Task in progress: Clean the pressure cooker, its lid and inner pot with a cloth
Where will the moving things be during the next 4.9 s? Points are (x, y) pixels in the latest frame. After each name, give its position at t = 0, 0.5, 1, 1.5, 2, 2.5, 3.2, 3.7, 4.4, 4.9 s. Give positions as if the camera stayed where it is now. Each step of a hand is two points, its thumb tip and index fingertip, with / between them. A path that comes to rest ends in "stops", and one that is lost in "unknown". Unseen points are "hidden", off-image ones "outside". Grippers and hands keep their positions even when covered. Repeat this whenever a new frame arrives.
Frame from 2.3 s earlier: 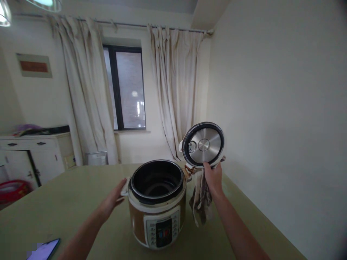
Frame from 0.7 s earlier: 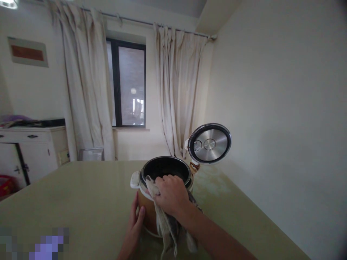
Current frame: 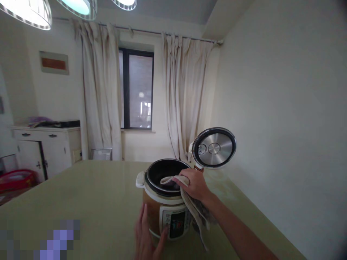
grey patterned cloth: (194, 205) (182, 204) (182, 204) (182, 204) (194, 175) (186, 171) (182, 226) (182, 241) (196, 163) (194, 179)
gold and black inner pot: (168, 176) (168, 176) (168, 175) (168, 174) (172, 159) (166, 183) (158, 222) (161, 233) (172, 161) (169, 162)
left hand: (161, 223)/(144, 205) (169, 231)/(152, 212) (173, 227)/(159, 214) (187, 221)/(159, 213) (180, 215)/(156, 205) (144, 200)/(132, 184) unknown
right hand: (173, 176)/(179, 181) (172, 172)/(161, 166) unknown

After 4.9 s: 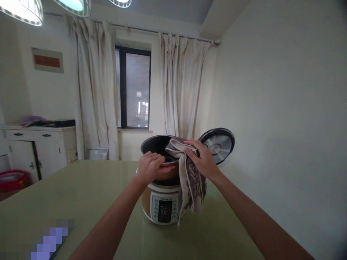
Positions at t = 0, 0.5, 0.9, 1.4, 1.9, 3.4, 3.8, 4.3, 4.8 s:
grey patterned cloth: (189, 176) (184, 189) (177, 205) (181, 199) (174, 185) (178, 185) (182, 183) (160, 177) (158, 185)
gold and black inner pot: (164, 159) (167, 164) (167, 166) (166, 169) (164, 164) stops
left hand: (173, 164)/(161, 167) (173, 175)/(162, 176) (163, 179)/(160, 183) (154, 171)/(154, 179) (168, 172)/(171, 167) (160, 185)/(154, 172) (159, 186)/(152, 173) (157, 185)/(150, 169) (156, 189)/(150, 174)
right hand: (186, 148)/(184, 143) (186, 187)/(179, 161) (162, 188)/(163, 177) (171, 183)/(178, 179) (182, 142)/(178, 154) (155, 172)/(159, 173) (166, 185)/(165, 174) (152, 177)/(155, 168) (141, 173)/(141, 166)

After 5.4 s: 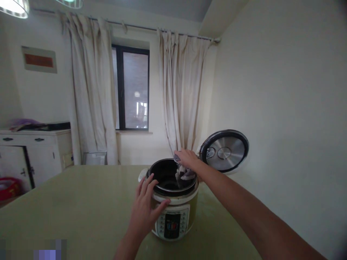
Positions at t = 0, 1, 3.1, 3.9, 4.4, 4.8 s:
grey patterned cloth: (183, 170) (184, 189) (169, 186) (159, 199) (173, 211) (181, 207)
left hand: (164, 197)/(158, 183) (164, 199)/(156, 182) (165, 198)/(155, 176) (155, 205)/(158, 184) (158, 213)/(157, 184) (157, 205)/(156, 184)
right hand: (179, 162)/(175, 156) (178, 184)/(174, 184) (162, 184)/(157, 182) (162, 215)/(154, 218) (178, 238)/(168, 212) (179, 231)/(176, 202)

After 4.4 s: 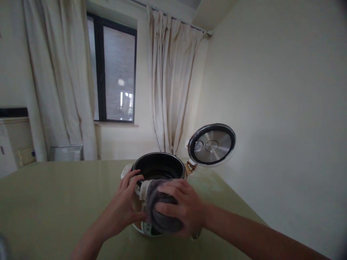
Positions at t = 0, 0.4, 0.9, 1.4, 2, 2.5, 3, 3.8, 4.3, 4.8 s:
grey patterned cloth: (162, 206) (170, 200) (187, 214) (191, 204) (155, 202) (138, 192) (129, 187) (154, 157) (170, 154) (170, 151)
left hand: (144, 208)/(144, 179) (143, 201)/(142, 179) (148, 193)/(143, 180) (146, 187)/(143, 179) (137, 182)/(141, 174) (135, 186)/(128, 164) (118, 178)/(115, 162) (156, 195)/(152, 184) stops
right hand: (166, 232)/(156, 207) (167, 225)/(165, 197) (193, 191)/(195, 181) (190, 171)/(185, 167) (152, 193)/(155, 177) (128, 163)/(136, 157) (124, 177)/(121, 155) (157, 151)/(156, 140) (169, 148)/(170, 132) (168, 144)/(169, 129)

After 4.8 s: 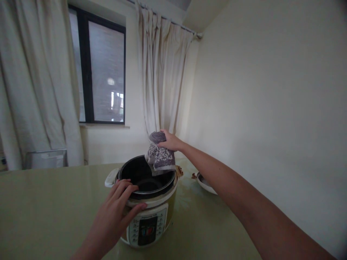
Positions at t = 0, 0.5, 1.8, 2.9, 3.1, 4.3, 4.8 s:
grey patterned cloth: (160, 153) (159, 153) (154, 159) (163, 185) (143, 199) (149, 194) (153, 191)
left hand: (142, 202)/(138, 190) (143, 202)/(138, 190) (144, 202)/(140, 191) (141, 200)/(138, 179) (133, 202)/(134, 180) (133, 200)/(133, 185) (133, 202)/(133, 186)
right hand: (158, 146)/(159, 130) (157, 146)/(157, 130) (153, 160)/(146, 146) (159, 182)/(150, 168) (141, 199)/(135, 176) (142, 201)/(146, 175) (151, 200)/(153, 173)

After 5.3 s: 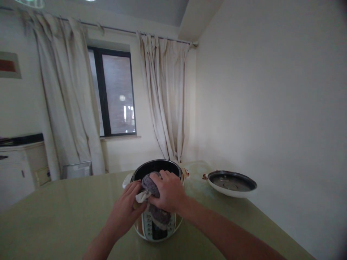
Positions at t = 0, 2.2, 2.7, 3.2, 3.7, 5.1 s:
grey patterned cloth: (153, 199) hidden (124, 179) (158, 165) (129, 183) (146, 208)
left hand: (145, 199)/(146, 188) (154, 197)/(149, 189) (154, 198)/(148, 190) (155, 198)/(149, 189) (154, 202)/(153, 189) (139, 196)/(143, 185)

